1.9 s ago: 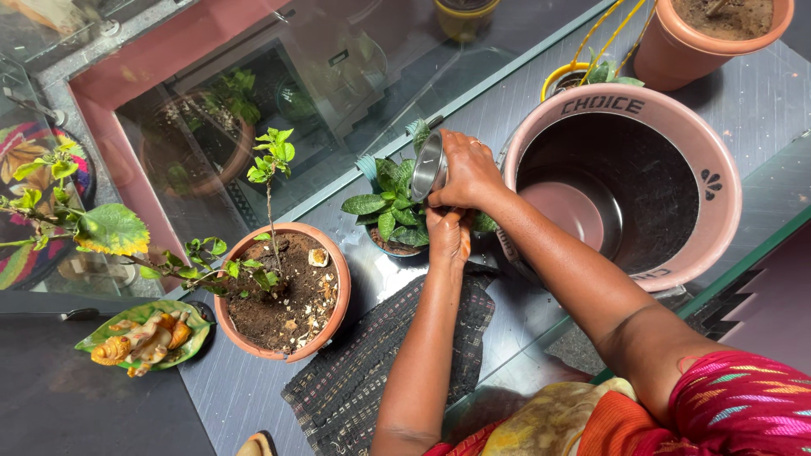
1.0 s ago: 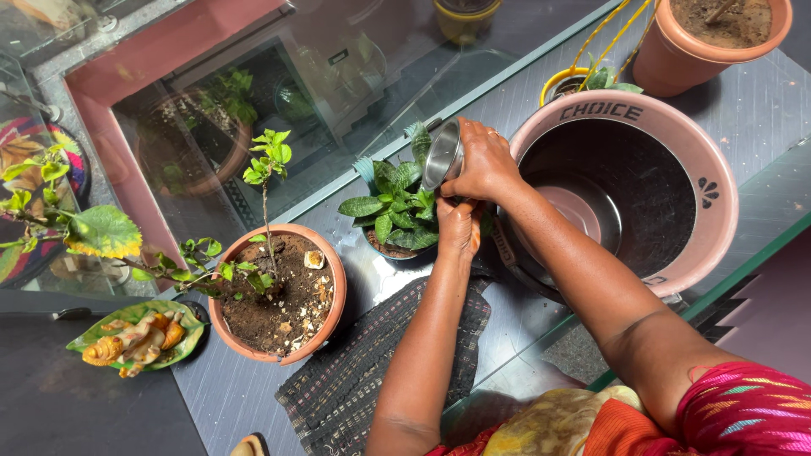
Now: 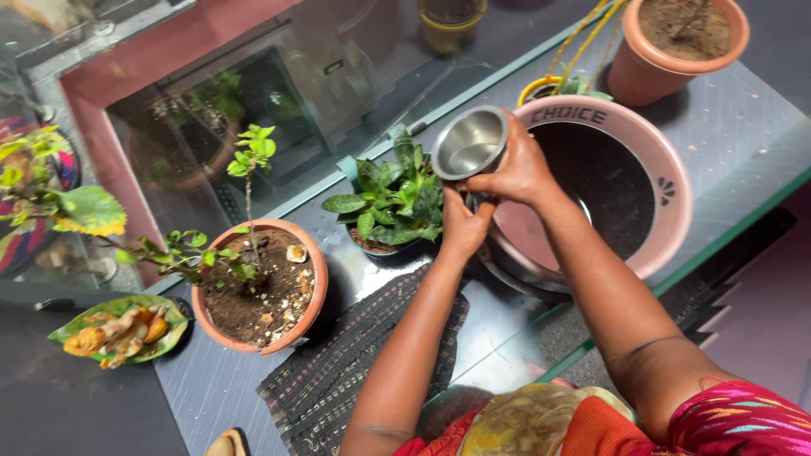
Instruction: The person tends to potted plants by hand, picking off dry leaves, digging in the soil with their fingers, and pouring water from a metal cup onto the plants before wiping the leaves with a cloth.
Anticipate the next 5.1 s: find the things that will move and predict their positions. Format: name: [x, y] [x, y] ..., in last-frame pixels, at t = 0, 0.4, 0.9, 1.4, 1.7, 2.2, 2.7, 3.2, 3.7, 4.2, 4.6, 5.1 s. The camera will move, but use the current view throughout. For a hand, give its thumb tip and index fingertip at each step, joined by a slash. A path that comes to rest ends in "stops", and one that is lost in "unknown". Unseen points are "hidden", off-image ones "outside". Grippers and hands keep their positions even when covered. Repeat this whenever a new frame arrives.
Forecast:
steel cup: [473, 148] [558, 189] [561, 229] [577, 174] [494, 131] [423, 166] [419, 177] [414, 179] stops
left hand: [496, 197]/[463, 167] [551, 233]/[521, 197] [539, 257]/[535, 253] [571, 232]/[537, 178] [531, 202]/[472, 166] [472, 212]/[436, 183] [466, 216]/[447, 191] stops
right hand: [467, 182]/[492, 110] [546, 205]/[569, 160] [540, 225]/[556, 216] [561, 182]/[595, 146] [484, 165]/[509, 93] [432, 194]/[416, 132] [433, 201]/[408, 144] [431, 203]/[403, 146] [429, 205]/[399, 149] stops

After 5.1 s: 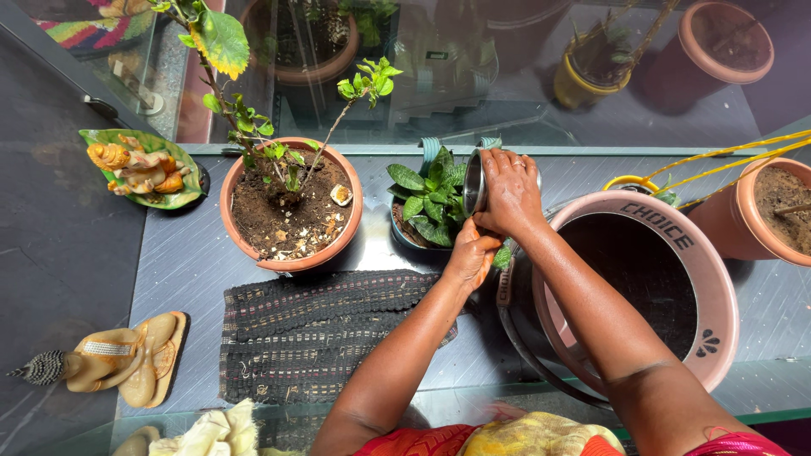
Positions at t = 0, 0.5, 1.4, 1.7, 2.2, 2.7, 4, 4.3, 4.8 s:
steel cup: [482, 182] [480, 182] [478, 183] [478, 184] [477, 183] [422, 159] [583, 261] [580, 286] [590, 274]
left hand: [498, 240]/[493, 213] [498, 241]/[493, 211] [498, 241]/[492, 212] [498, 242]/[492, 212] [497, 243]/[492, 212] [456, 219]/[442, 179] [633, 368]/[627, 315] [611, 375]/[616, 332] [599, 358]/[610, 327]
right hand: [480, 217]/[485, 149] [481, 217]/[483, 150] [479, 218]/[478, 151] [479, 217]/[478, 151] [481, 216]/[480, 150] [424, 195]/[420, 120] [567, 268]/[593, 237] [571, 301]/[585, 265] [581, 293]/[600, 255]

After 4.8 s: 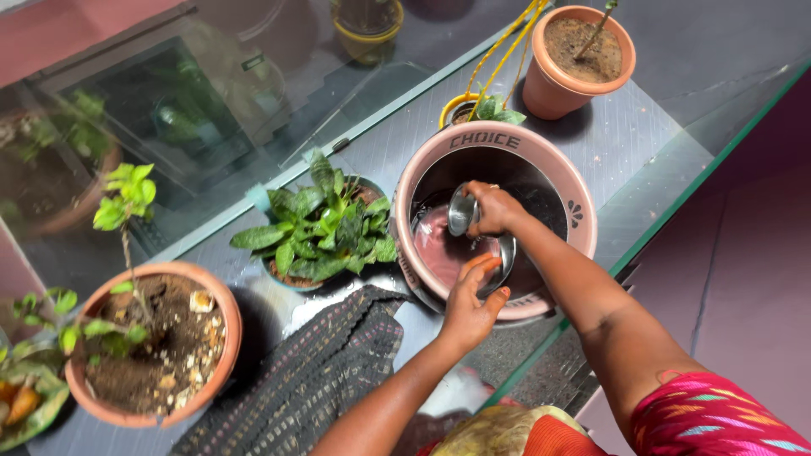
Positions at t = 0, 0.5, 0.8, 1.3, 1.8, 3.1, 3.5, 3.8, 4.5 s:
steel cup: [469, 214] [330, 174] [190, 294] [180, 327] [175, 332] [178, 339] stops
left hand: [505, 293]/[498, 260] [382, 253]/[327, 236] [287, 293]/[248, 279] [267, 298]/[239, 291] stops
right hand: [472, 234]/[466, 193] [343, 212]/[336, 136] [221, 323]/[180, 262] [211, 340]/[157, 304] [205, 344]/[149, 309] [212, 349]/[153, 319] stops

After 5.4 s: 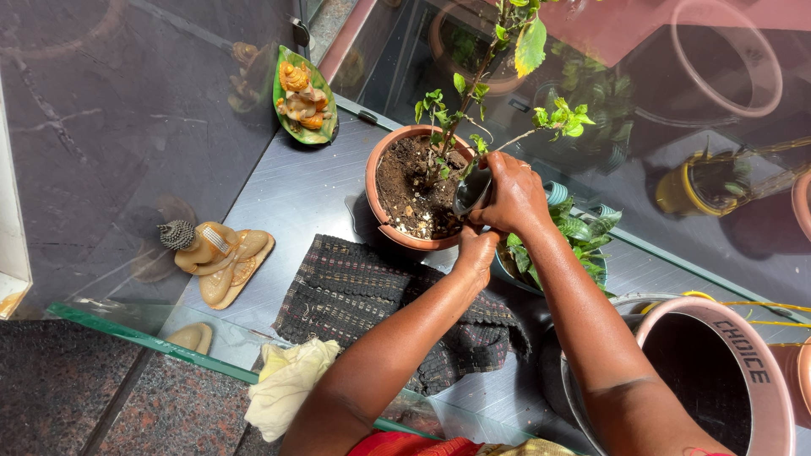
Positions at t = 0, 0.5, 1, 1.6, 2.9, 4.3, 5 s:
steel cup: [475, 191] [474, 191] [475, 192] [476, 193] [486, 194] [510, 150] [513, 138]
left hand: [503, 234]/[494, 212] [503, 235]/[492, 213] [505, 231]/[495, 213] [505, 234]/[497, 214] [512, 245]/[505, 215] [517, 256]/[513, 240] [518, 256]/[511, 238]
right hand: [476, 218]/[485, 167] [475, 219]/[484, 167] [476, 219]/[486, 167] [476, 221]/[488, 169] [486, 222]/[498, 170] [508, 180]/[521, 129] [508, 165]/[526, 112]

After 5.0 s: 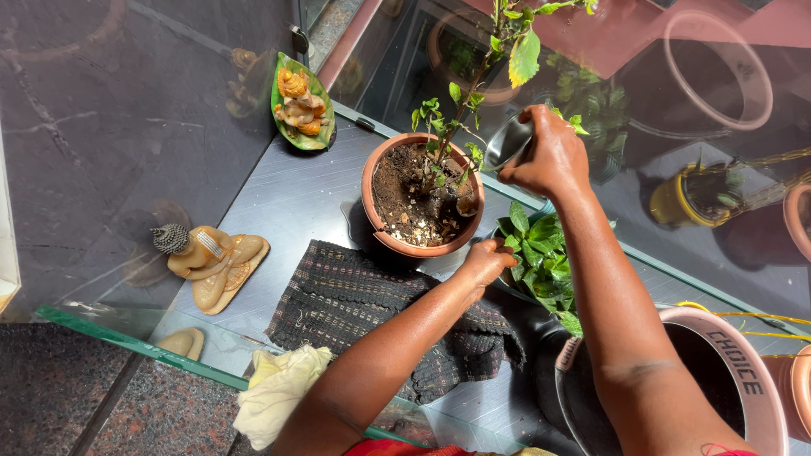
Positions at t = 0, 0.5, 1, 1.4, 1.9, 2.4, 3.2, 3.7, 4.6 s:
steel cup: [511, 144] [492, 173] [461, 176] [456, 171] [453, 165] [453, 163] [510, 188] [494, 200] [474, 207]
left hand: [515, 262]/[508, 243] [517, 263]/[511, 254] [517, 261]/[508, 241] [516, 261]/[508, 242] [517, 263]/[511, 242] [533, 238]/[528, 235] [502, 230]/[508, 217] [496, 243]/[502, 228] [494, 238]/[495, 225]
right hand: [505, 171]/[524, 119] [493, 208]/[509, 144] [465, 206]/[472, 147] [460, 204]/[465, 143] [457, 201]/[462, 137] [458, 200]/[465, 136] [500, 226]/[534, 167] [489, 226]/[508, 172] [474, 239]/[481, 181]

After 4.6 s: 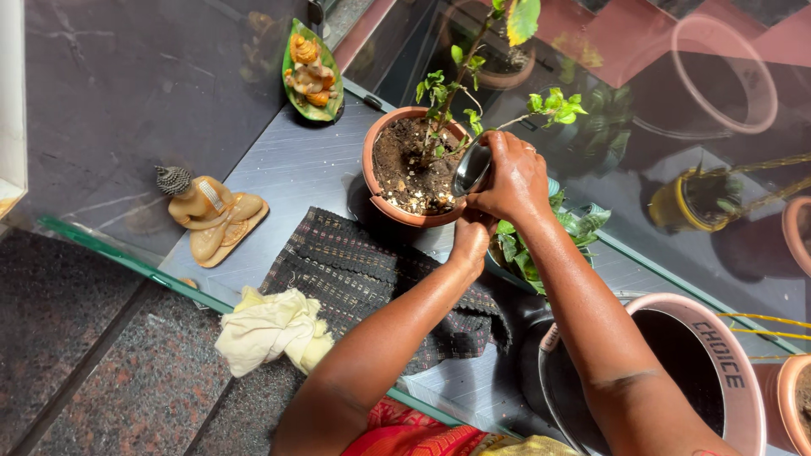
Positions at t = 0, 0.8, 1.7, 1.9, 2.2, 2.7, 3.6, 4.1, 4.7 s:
steel cup: [474, 170] [464, 173] [469, 177] [475, 182] [488, 187] [485, 187] [489, 171] [490, 155] [491, 144]
left hand: [491, 212]/[494, 199] [489, 211]/[489, 208] [482, 214]/[486, 208] [483, 223]/[485, 214] [480, 229]/[482, 215] [477, 230]/[478, 220] [486, 229]/[488, 209] stops
right hand: [470, 202]/[482, 144] [461, 204]/[472, 143] [463, 205]/[477, 149] [469, 212]/[481, 147] [475, 213]/[488, 149] [469, 216]/[484, 149] [475, 203]/[491, 136] [478, 189]/[492, 122] [474, 173]/[494, 107]

